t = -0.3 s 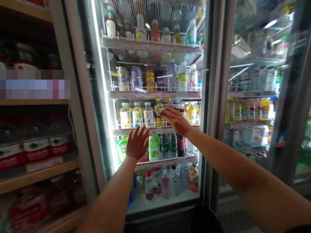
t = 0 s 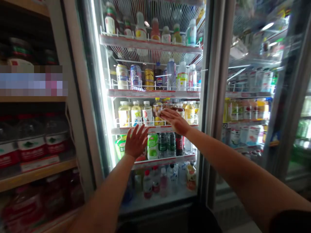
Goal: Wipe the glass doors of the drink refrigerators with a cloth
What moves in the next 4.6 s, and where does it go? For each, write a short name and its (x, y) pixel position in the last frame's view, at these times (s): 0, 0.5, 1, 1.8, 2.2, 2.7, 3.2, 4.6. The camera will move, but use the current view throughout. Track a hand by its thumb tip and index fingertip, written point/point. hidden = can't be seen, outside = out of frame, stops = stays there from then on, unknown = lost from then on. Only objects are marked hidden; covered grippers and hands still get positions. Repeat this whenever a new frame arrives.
small pale wiping cloth: (161, 114) (179, 102) (177, 121) (165, 128) (186, 130) (166, 139) (172, 124) (173, 132)
left hand: (147, 140)/(149, 130) (136, 118)/(132, 106) (140, 125)/(142, 113) (147, 137)/(154, 128) (129, 144)/(129, 132) (144, 143)/(145, 133) (146, 141)/(145, 131) (146, 142)/(145, 132)
right hand: (171, 118)/(161, 113) (181, 110)/(173, 102) (181, 128)/(172, 124) (172, 132)/(164, 129) (194, 137)/(184, 131) (177, 139)/(165, 135) (177, 134)/(168, 127) (181, 141)/(172, 135)

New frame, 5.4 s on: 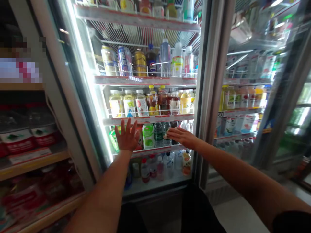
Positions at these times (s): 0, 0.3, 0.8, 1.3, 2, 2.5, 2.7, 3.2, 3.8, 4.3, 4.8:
small pale wiping cloth: (167, 135) (165, 134) (170, 118) (160, 124) (163, 120) (169, 110) (166, 114) (166, 112) (167, 110) (163, 113) (162, 116)
right hand: (178, 134)/(167, 132) (178, 132)/(167, 129) (177, 127)/(167, 121) (173, 126)/(161, 122) (173, 125)/(162, 119) (177, 121)/(166, 112) (176, 121)/(164, 113) (177, 120)/(166, 112) (176, 118)/(165, 110) (172, 121)/(161, 114) (169, 123)/(159, 117)

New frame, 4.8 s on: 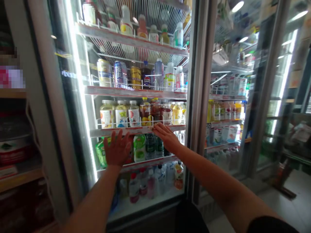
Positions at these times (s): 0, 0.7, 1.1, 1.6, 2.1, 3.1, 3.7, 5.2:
small pale wiping cloth: (155, 128) (153, 130) (159, 123) (151, 134) (151, 132) (157, 130) (158, 130) (151, 123)
right hand: (163, 135)/(152, 129) (164, 136)/(153, 131) (164, 133)/(154, 127) (161, 138)/(151, 132) (160, 138)/(149, 133) (167, 135)/(158, 129) (167, 135)/(156, 129) (156, 136)/(148, 125)

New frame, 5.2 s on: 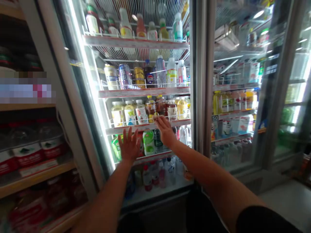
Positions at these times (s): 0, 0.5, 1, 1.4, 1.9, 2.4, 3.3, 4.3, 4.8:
small pale wiping cloth: (156, 119) (145, 138) (152, 127) (150, 123) (138, 137) (138, 151) (137, 107) (144, 106) (160, 129)
left hand: (140, 140)/(137, 130) (149, 147)/(147, 138) (149, 137)/(152, 125) (142, 132)/(148, 122) (132, 149)/(140, 140) (128, 163)/(137, 152) (139, 122)/(145, 110) (147, 122)/(153, 111) (149, 135)/(158, 127)
right hand: (162, 131)/(154, 121) (162, 134)/(159, 120) (171, 141)/(170, 120) stops

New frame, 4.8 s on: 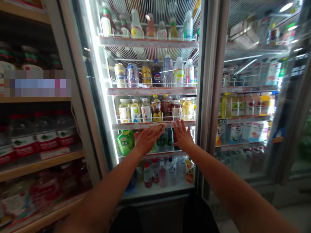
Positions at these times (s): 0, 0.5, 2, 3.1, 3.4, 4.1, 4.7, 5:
small pale wiping cloth: (161, 128) (136, 121) (154, 151) (152, 143) (149, 143) (143, 143) (129, 132) (138, 122)
left hand: (151, 133)/(160, 126) (140, 133)/(145, 123) (148, 160)/(155, 150) (152, 155)/(157, 145) (151, 155)/(155, 143) (143, 156)/(147, 146) (131, 142)/(133, 130) (139, 134)/(141, 122)
right hand: (175, 144)/(173, 122) (169, 144)/(173, 123) (168, 143)/(173, 123) (168, 144)/(173, 124) stops

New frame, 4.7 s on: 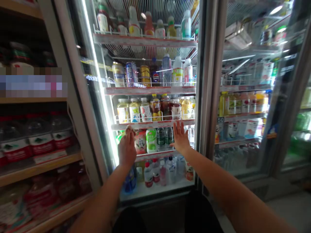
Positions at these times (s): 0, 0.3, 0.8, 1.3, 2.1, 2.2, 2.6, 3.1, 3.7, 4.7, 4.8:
small pale wiping cloth: (130, 131) (139, 122) (156, 114) (172, 117) (162, 113) (157, 110) (166, 113) (156, 110) (157, 126) (148, 131) (138, 127)
left hand: (132, 142)/(134, 130) (140, 134)/(142, 122) (155, 128)/(162, 117) (162, 125)/(170, 116) (158, 126)/(166, 116) (156, 125)/(162, 114) (162, 126)/(168, 115) (155, 124)/(162, 113) (150, 132)/(158, 122) (140, 138)/(147, 127) (141, 140)/(145, 128)
right hand: (170, 144)/(173, 123) (170, 144)/(173, 123) (172, 144)/(173, 124) (172, 144)/(173, 124) (172, 142)/(174, 124) (174, 139)/(175, 122) (174, 141)/(175, 119) stops

